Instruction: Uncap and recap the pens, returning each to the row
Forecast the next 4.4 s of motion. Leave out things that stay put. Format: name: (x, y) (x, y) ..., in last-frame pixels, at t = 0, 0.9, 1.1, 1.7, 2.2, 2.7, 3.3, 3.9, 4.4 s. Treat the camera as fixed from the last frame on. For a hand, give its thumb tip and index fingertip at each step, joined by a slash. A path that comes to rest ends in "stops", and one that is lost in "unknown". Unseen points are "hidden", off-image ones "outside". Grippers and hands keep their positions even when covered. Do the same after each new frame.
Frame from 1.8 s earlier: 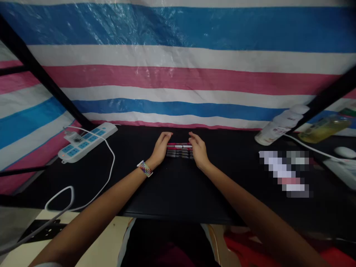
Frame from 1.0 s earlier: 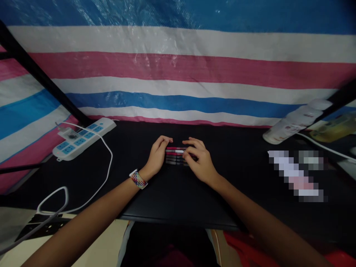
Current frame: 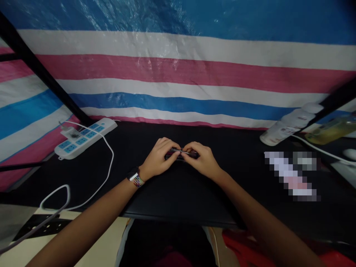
black gel pen: (182, 152) (184, 139) (183, 139) (182, 137) (182, 136) (182, 136) (185, 135) (193, 132) (194, 132)
left hand: (180, 151)/(181, 152) (175, 139)/(176, 139) (175, 139)/(176, 139) (176, 138)/(175, 136) (172, 136)/(170, 127) (169, 131)/(167, 142) (168, 134)/(168, 132) (166, 132)/(165, 132) (164, 131)/(164, 133)
right hand: (182, 153)/(183, 154) (192, 139)/(190, 137) (191, 139)/(189, 136) (193, 138)/(192, 134) (194, 137)/(193, 134) (195, 136)/(194, 134) (197, 136)/(195, 133) (203, 133)/(200, 132) (204, 133)/(201, 132)

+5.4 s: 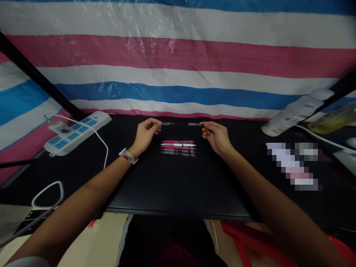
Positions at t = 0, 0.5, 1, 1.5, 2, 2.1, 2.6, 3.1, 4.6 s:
black gel pen: (192, 124) (181, 129) (181, 129) (179, 130) (179, 130) (179, 130) (181, 129) (182, 128) (178, 131)
left hand: (161, 123)/(161, 126) (167, 126)/(165, 132) (170, 129)/(169, 128) (170, 132)/(170, 122) (171, 132)/(169, 129) stops
right hand: (204, 124)/(201, 123) (194, 129)/(193, 126) (192, 129)/(191, 127) (192, 129)/(191, 128) (193, 129)/(191, 128) (193, 129)/(191, 127) (196, 127)/(191, 125) (200, 126)/(194, 122) (192, 131)/(190, 129)

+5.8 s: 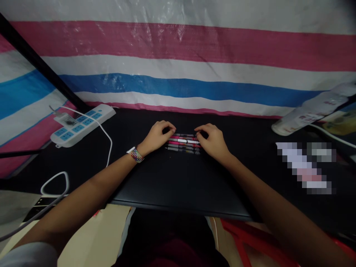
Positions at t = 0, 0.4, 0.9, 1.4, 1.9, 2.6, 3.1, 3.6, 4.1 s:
black gel pen: (183, 150) (183, 150) (183, 150) (183, 150) (174, 156) (185, 134) (187, 126) (187, 126) (184, 125)
left hand: (174, 130)/(176, 131) (178, 126)/(181, 130) (179, 127)/(182, 135) (178, 129)/(181, 135) (173, 126)/(176, 132) (185, 134)/(184, 134) (177, 126)/(178, 124) (177, 125)/(177, 127) (174, 119)/(173, 129)
right hand: (198, 133)/(193, 132) (196, 134)/(190, 128) (193, 136)/(188, 133) (191, 139)/(185, 139) (180, 152)/(181, 157) (189, 137)/(187, 135) (199, 125)/(197, 126) (197, 124)/(197, 124) (198, 124)/(198, 122)

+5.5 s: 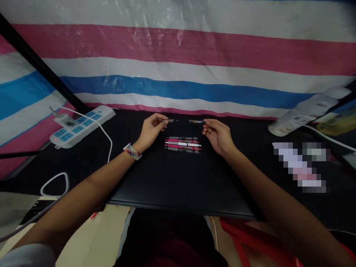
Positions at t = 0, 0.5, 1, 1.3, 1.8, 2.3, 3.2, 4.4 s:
black gel pen: (194, 122) (195, 121) (195, 121) (196, 121) (185, 127) (185, 126) (185, 127) (188, 124)
left hand: (168, 122)/(167, 119) (168, 122)/(167, 119) (168, 122)/(167, 118) (169, 123)/(168, 119) (174, 124)/(171, 131) (174, 124)/(174, 121) (176, 127)/(176, 127) (177, 127)/(177, 126)
right hand: (205, 123)/(205, 121) (207, 123)/(206, 120) (208, 122)/(207, 119) (208, 122)/(207, 120) (198, 126)/(197, 124) (199, 125)/(198, 124) (198, 126)/(198, 125) (207, 120)/(196, 117)

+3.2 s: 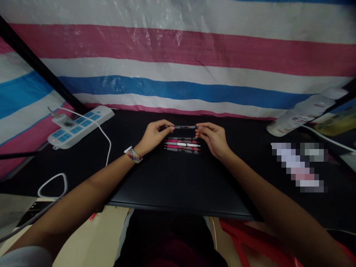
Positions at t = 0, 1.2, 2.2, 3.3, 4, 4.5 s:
right hand: (197, 127)/(197, 126) (206, 121)/(195, 118) (206, 126)/(198, 120) stops

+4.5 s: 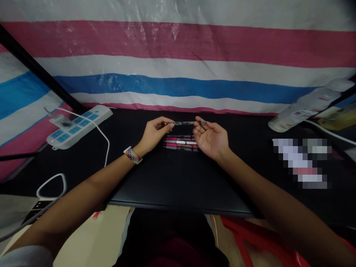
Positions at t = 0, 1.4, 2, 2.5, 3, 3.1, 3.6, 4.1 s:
black gel pen: (186, 123) (182, 131) (183, 134) stops
black gel pen: (181, 148) (181, 148) (181, 148) (181, 148) (181, 148) (181, 148) (173, 150) (173, 152)
left hand: (175, 125)/(174, 123) (173, 129)/(174, 130) (172, 132)/(174, 134) (177, 127)/(179, 131) (176, 126)/(179, 133) (175, 126)/(178, 132) (170, 124)/(174, 131) (173, 124)/(175, 130)
right hand: (205, 122)/(198, 117) (194, 132)/(188, 130) (195, 134)/(189, 134) (194, 129)/(189, 126) (190, 129)/(185, 130) (191, 129)/(185, 131) (180, 149)/(179, 155) (179, 152)/(175, 154)

